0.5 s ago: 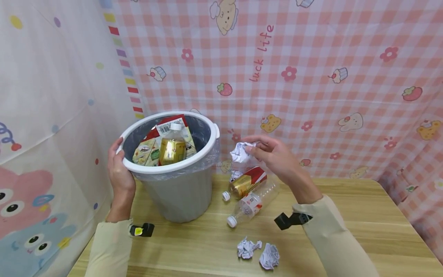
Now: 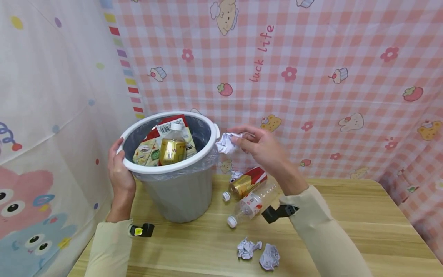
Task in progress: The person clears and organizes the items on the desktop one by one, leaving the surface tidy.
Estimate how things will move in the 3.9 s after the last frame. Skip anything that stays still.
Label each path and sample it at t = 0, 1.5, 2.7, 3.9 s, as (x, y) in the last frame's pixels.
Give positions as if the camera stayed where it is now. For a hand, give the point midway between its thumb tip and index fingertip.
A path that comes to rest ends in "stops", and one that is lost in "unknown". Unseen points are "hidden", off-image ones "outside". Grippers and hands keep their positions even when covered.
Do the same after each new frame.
crumpled white paper ball: (226, 143) (189, 141) hidden hidden
right hand: (228, 136) (193, 134) (192, 135) (224, 157)

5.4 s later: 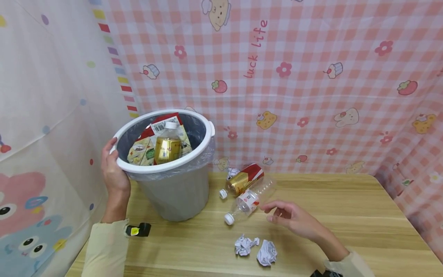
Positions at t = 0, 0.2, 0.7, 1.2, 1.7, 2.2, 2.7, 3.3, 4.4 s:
right hand: (261, 211) (264, 216) (266, 223) (266, 230) (264, 238) (263, 240) (263, 241) (264, 242) (266, 234)

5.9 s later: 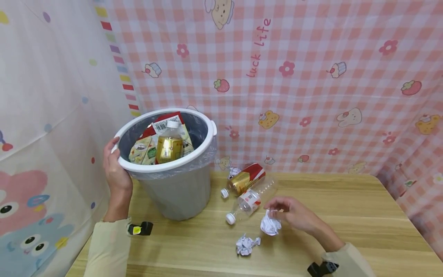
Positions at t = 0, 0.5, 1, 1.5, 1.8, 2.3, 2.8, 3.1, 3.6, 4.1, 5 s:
crumpled white paper ball: (271, 224) (266, 212) (260, 198) (253, 179) (245, 170) (239, 158) (233, 144) (227, 141) (215, 134) (200, 135) (182, 143)
right hand: (264, 209) (260, 198) (255, 185) (249, 166) (242, 158) (236, 145) (232, 133) (226, 129) (216, 124) (202, 124) (185, 131)

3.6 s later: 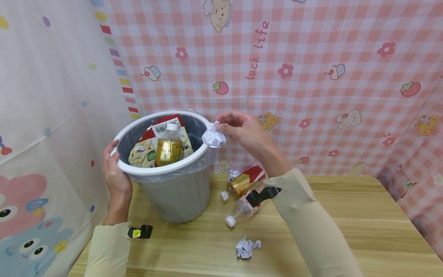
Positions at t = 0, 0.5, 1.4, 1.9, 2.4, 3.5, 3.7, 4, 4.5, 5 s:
crumpled white paper ball: (214, 136) (199, 137) (182, 146) (182, 148) (182, 149) hidden hidden hidden hidden hidden
right hand: (215, 126) (202, 126) (184, 133) (183, 135) (183, 137) (182, 137) (186, 136) (193, 137) (207, 144) (227, 170)

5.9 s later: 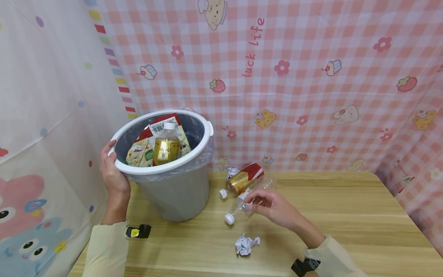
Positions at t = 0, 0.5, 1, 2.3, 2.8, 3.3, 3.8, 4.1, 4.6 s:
crumpled white paper ball: (244, 245) (244, 245) (244, 245) (243, 245) (243, 245) (243, 244) (243, 244) (242, 241) (242, 234)
right hand: (245, 203) (243, 218) (244, 224) (242, 235) (242, 235) (242, 234) (242, 233) (243, 230) (242, 223)

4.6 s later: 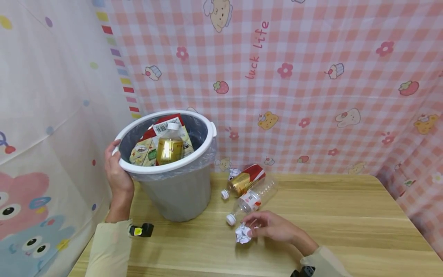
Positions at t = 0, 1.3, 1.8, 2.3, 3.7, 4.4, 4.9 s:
crumpled white paper ball: (244, 234) (247, 209) (246, 200) (243, 188) (226, 158) (207, 136) (190, 127)
right hand: (243, 224) (247, 202) (246, 193) (245, 182) (230, 152) (212, 132) (196, 124)

